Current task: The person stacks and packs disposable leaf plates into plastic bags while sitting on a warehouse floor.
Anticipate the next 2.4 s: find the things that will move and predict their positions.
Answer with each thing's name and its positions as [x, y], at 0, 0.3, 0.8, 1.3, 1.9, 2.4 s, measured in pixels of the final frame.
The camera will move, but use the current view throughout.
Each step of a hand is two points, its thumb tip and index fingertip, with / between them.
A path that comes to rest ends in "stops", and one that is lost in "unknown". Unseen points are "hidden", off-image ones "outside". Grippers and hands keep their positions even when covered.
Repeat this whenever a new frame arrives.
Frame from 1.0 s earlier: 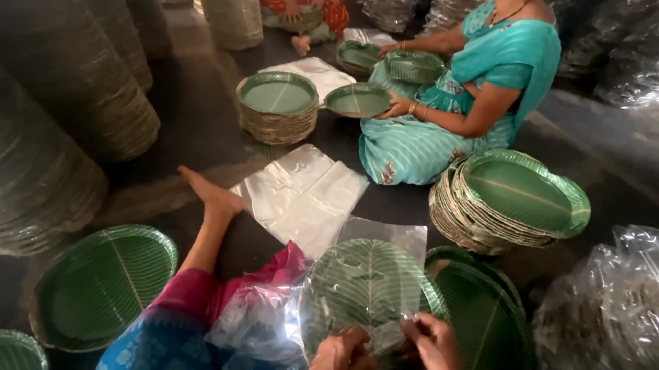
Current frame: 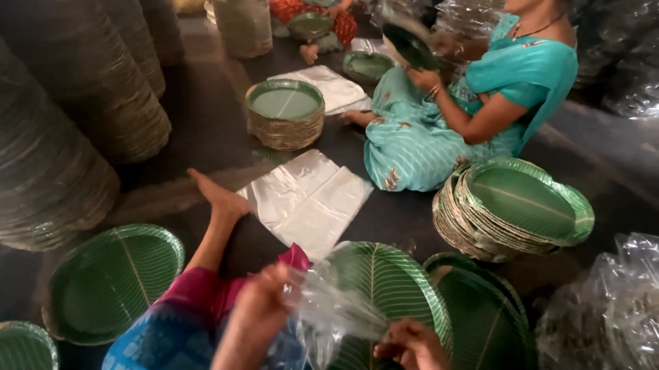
clear plastic bag: [335, 308] [333, 302] [358, 302] [365, 275] [397, 192] [387, 216]
left hand: [280, 277]/[290, 282] [350, 273]/[347, 259] [300, 326]/[320, 309] [300, 305]/[314, 293] [311, 225]/[329, 203] [322, 251]/[335, 228]
right hand: [389, 325]/[383, 323] [367, 313]/[410, 249] [400, 301]/[379, 295] [430, 279]/[414, 264] [449, 243]/[460, 234] [445, 279]/[445, 266]

